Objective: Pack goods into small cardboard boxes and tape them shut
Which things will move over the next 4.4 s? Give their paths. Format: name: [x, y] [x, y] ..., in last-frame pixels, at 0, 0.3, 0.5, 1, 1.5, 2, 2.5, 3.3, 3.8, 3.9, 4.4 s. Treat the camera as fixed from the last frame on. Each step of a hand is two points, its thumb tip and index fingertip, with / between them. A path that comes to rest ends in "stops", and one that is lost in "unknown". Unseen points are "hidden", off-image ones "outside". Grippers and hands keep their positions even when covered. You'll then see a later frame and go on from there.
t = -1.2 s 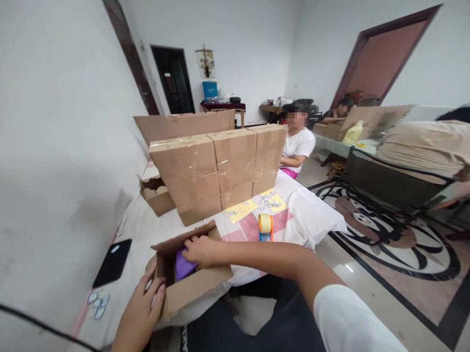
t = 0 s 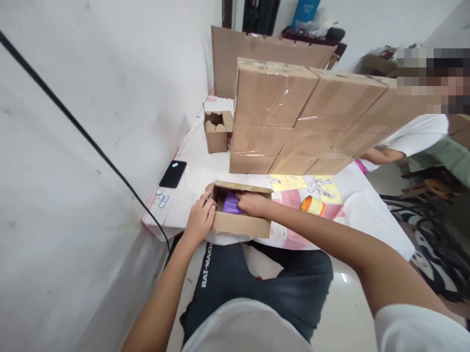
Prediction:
purple tissue pack: [232, 203] [236, 208] [241, 209] [238, 207] [252, 209] [252, 209] [252, 209] [252, 209] hidden hidden hidden
small cardboard box: [241, 211] [243, 217] [244, 217] [246, 217] [247, 216] [253, 215] [253, 213] [250, 215] stops
left hand: [214, 208]/[218, 209] [218, 209]/[222, 210] [220, 209]/[224, 210] [221, 210]/[225, 210] [221, 211]/[220, 200] [228, 207]/[219, 186] [231, 210]/[215, 187] [225, 210]/[228, 195] [227, 203]/[224, 194] stops
right hand: [241, 209]/[242, 208] [244, 215]/[246, 214] [249, 215]/[251, 213] [248, 211]/[248, 212] [266, 202]/[267, 201] [275, 198]/[275, 194] [273, 198]/[278, 181] [278, 208]/[285, 189] [286, 209]/[281, 198] [286, 211]/[281, 202] [284, 215]/[282, 202]

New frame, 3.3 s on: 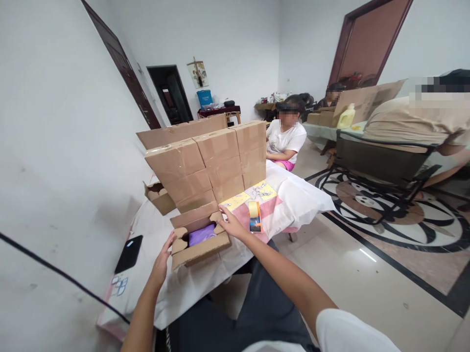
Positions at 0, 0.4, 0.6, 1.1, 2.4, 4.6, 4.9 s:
right hand: [218, 222]/[217, 206] [223, 219]/[217, 214] stops

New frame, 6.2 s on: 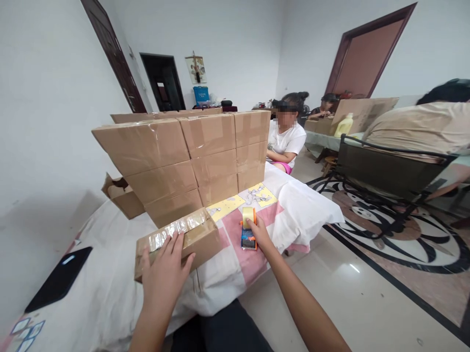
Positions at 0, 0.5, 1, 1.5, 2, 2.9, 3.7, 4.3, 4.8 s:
left hand: [193, 250]/[184, 230] [186, 251]/[182, 236] [184, 250]/[182, 238] [183, 252]/[179, 238] [186, 252]/[180, 238] [174, 256]/[172, 244] [169, 261]/[165, 249] [147, 274]/[143, 256] [245, 249]/[237, 239]

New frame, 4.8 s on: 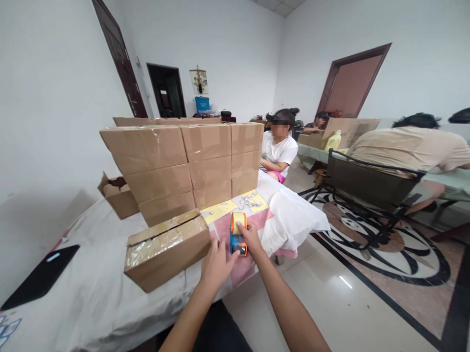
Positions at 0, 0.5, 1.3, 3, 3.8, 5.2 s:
orange and blue tape dispenser: [239, 234] [238, 233] [239, 233] [234, 233] [236, 233] [234, 255]
left hand: [234, 250]/[227, 240] [237, 239]/[242, 242] [235, 246]/[231, 236] [240, 254]/[234, 238] [239, 255]/[231, 239] [228, 289]/[220, 260]
right hand: [237, 222]/[236, 225] [248, 222]/[243, 224] [247, 219]/[244, 222] unknown

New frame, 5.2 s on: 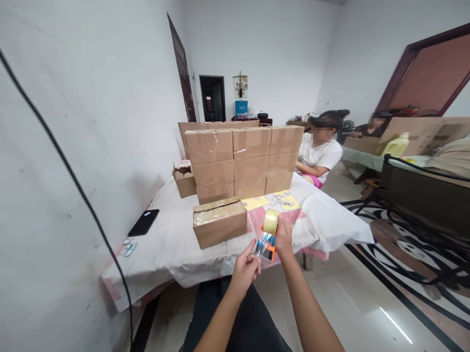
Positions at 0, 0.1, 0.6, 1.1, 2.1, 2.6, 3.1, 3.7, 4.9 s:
orange and blue tape dispenser: [269, 235] [268, 238] [266, 248] [262, 259] [265, 255] [266, 258] [267, 256] [268, 254] hidden
left hand: [263, 258]/[255, 239] [262, 259]/[254, 240] [256, 271]/[248, 245] [251, 280]/[239, 247] [254, 278]/[247, 251] [252, 277]/[246, 251] [251, 275]/[244, 255] [253, 274]/[251, 276] [252, 272]/[251, 286]
right hand: [281, 215]/[276, 228] [281, 216]/[276, 229] [280, 224]/[271, 235] [280, 233]/[270, 241] [281, 238]/[274, 239] unknown

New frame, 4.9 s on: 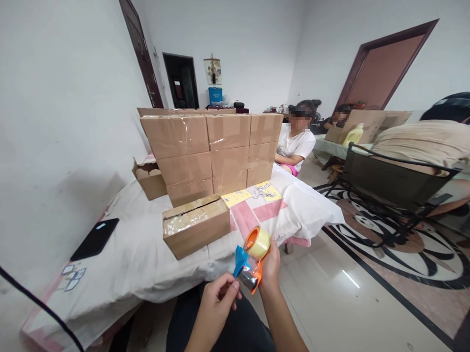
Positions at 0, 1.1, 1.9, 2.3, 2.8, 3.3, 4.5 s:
strip of clear tape: hidden hidden [207, 251] [190, 205] [187, 207] stops
left hand: [239, 280]/[239, 295] [206, 266]/[212, 268] [200, 268]/[200, 256] [194, 227]/[189, 206] [193, 226]/[189, 207] [194, 226]/[186, 209] [193, 227]/[186, 210]

